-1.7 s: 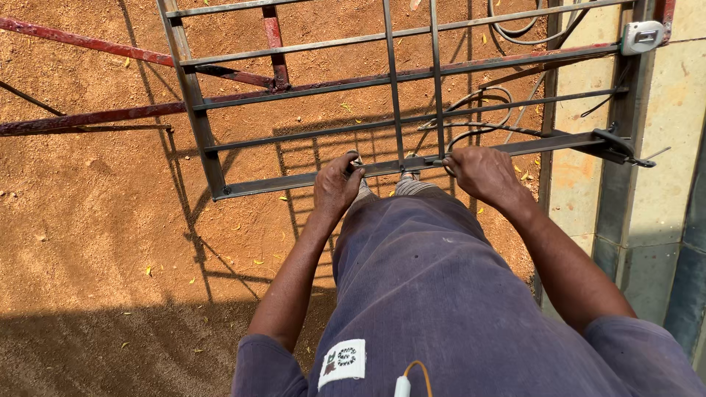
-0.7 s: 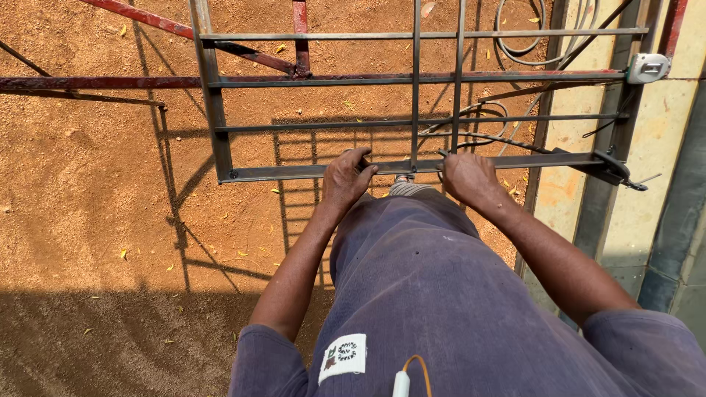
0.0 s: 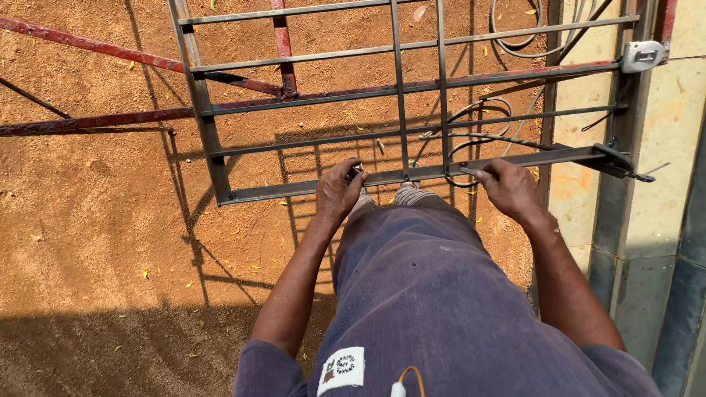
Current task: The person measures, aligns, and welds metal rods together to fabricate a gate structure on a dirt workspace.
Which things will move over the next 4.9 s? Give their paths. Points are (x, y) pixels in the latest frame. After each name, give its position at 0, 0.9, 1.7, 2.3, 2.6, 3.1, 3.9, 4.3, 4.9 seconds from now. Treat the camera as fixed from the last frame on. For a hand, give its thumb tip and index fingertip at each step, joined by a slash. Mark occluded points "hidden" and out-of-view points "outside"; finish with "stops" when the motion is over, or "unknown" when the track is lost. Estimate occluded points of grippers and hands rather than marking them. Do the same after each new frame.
white and green tape measure: (642, 55) (642, 55) (642, 55) (567, 54) (495, 94) (443, 115) outside outside outside
left hand: (365, 175)/(360, 162) (369, 174)/(364, 163) (369, 164)/(359, 154) (467, 123)/(458, 129) (478, 99)/(466, 116) (384, 108)/(373, 112) outside outside outside
right hand: (476, 173)/(485, 174) (484, 205)/(488, 201) (618, 68)/(668, 47) (578, 67)/(566, 32) (477, 115)/(503, 75) (444, 126)/(431, 104) outside unknown

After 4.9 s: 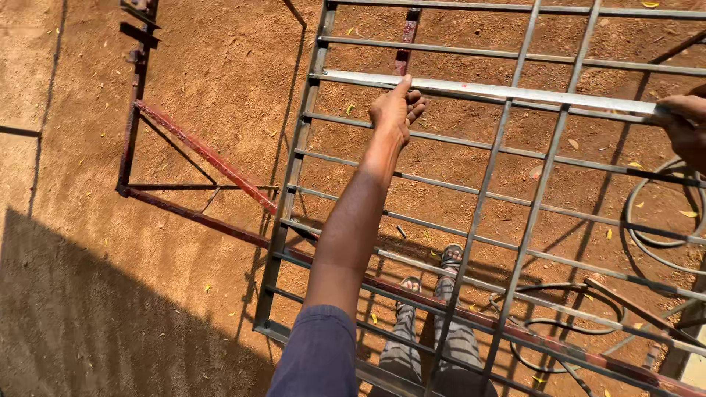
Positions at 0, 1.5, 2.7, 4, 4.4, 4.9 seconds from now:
white and green tape measure: (669, 112) (676, 111) (676, 110) (473, 131) hidden hidden
left hand: (410, 79)/(410, 89) (506, 127)/(497, 136) (507, 127)/(496, 133) (507, 131)/(484, 139) (501, 152)/(490, 143) (501, 146)/(474, 145)

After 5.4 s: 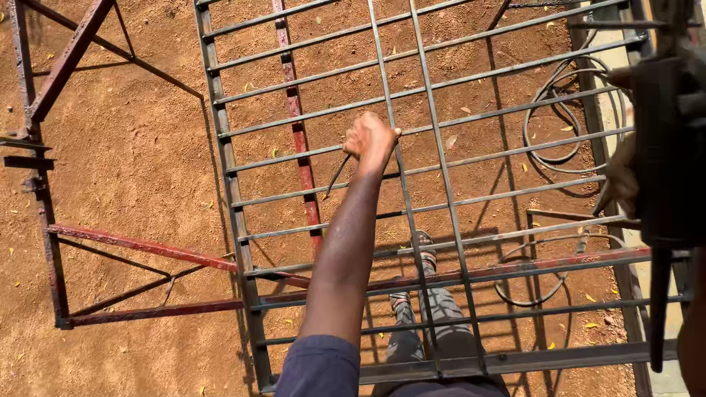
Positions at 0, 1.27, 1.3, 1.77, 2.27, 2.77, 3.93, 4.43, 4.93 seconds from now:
black welding electrode holder: (664, 143) (413, 125) (412, 124) (413, 122) (414, 124) (413, 119) outside outside (679, 360)
thin spare welding rod: (338, 175) (337, 178) (336, 178) (338, 176) (337, 178) (337, 177) (338, 170) (339, 166) (341, 161)
left hand: (387, 133)/(383, 135) (382, 130)/(379, 133) (383, 131)/(379, 132) (378, 125)/(382, 133) (378, 127)/(379, 132) (376, 127)/(379, 131) (388, 134)/(378, 141) (365, 152)/(342, 144) (397, 120)/(381, 103)
right hand: outside/(641, 80) (395, 130)/(417, 106) (395, 130)/(416, 107) (394, 131)/(409, 111) (396, 132)/(413, 111) (397, 131)/(415, 110) outside outside (669, 347)/(677, 360)

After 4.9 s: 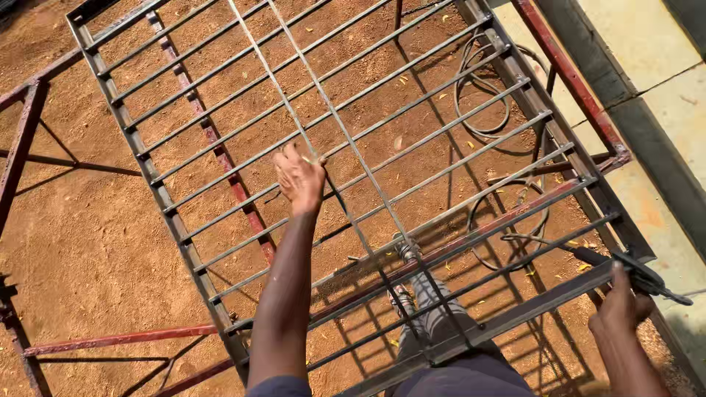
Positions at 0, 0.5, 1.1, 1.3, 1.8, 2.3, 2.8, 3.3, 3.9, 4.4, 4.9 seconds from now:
white and green tape measure: hidden (383, 204) (344, 176) (266, 175) (261, 160) (268, 153) (267, 155) (267, 153) (259, 157) hidden hidden
thin spare welding rod: (272, 198) hidden hidden hidden hidden hidden hidden hidden hidden (290, 196) (322, 198)
left hand: (311, 147)/(289, 138) (408, 227)/(378, 160) (363, 184)/(339, 149) (277, 174)/(270, 175) (275, 160)/(266, 164) (281, 154)/(273, 155) (281, 153)/(272, 154) (280, 152)/(271, 154) (273, 148)/(261, 144) (354, 168)/(333, 161) (371, 168)/(355, 167)
right hand: (614, 265)/(628, 274) (389, 203)/(385, 208) (361, 166)/(366, 164) (438, 50)/(439, 57) (449, 52)/(451, 55) (456, 53)/(453, 53) (345, 140)/(352, 130) (344, 138)/(351, 138) stops

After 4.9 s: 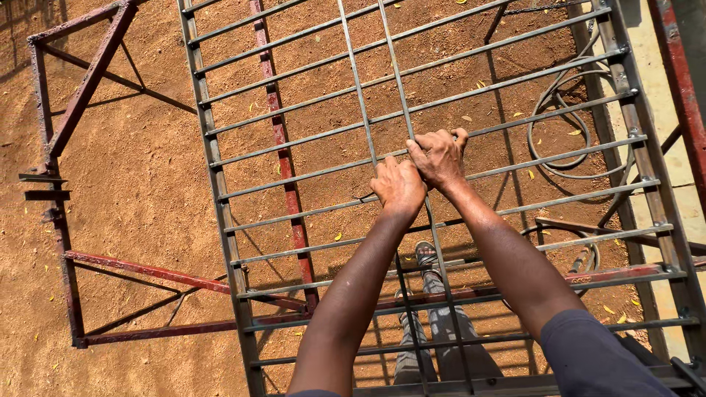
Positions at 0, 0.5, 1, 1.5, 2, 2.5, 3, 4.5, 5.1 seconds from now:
black welding electrode holder: (684, 373) (684, 373) (682, 387) outside (700, 230) (454, 122) (431, 131) (427, 134) (480, 139)
left hand: (426, 183)/(409, 176) (426, 186)/(407, 169) (421, 176)/(400, 163) (415, 166)/(410, 164) (412, 172)/(406, 170) (420, 183)/(405, 175) (411, 178)/(399, 173) (422, 185)/(401, 180) (427, 189)/(405, 185)
right hand: (409, 144)/(416, 147) (623, 316)/(626, 315) (681, 382)/(684, 378) outside (679, 240)/(657, 175) (434, 117)/(446, 111) (410, 133)/(424, 132) (409, 137)/(423, 135) (472, 124)/(467, 132)

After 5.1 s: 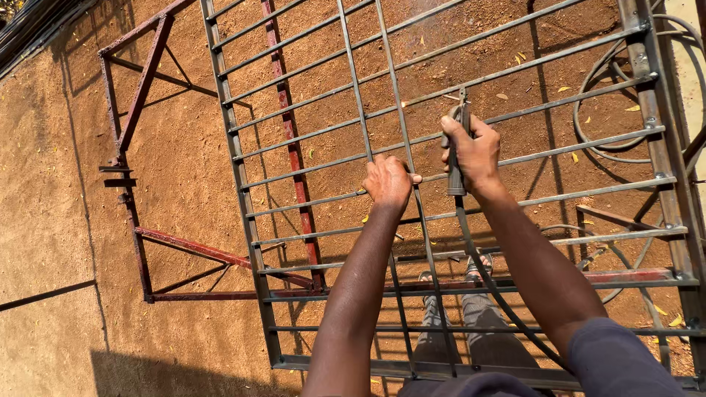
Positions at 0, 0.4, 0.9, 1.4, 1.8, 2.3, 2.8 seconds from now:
black welding electrode holder: (458, 138) (568, 207) (602, 306) outside outside outside outside
left hand: (420, 183)/(400, 179) (419, 179)/(398, 174) (410, 170)/(401, 166) (398, 228)/(389, 229) (355, 364)/(357, 350) (359, 394)/(363, 395) outside
right hand: (447, 124)/(449, 130) (568, 207)/(558, 190) unknown

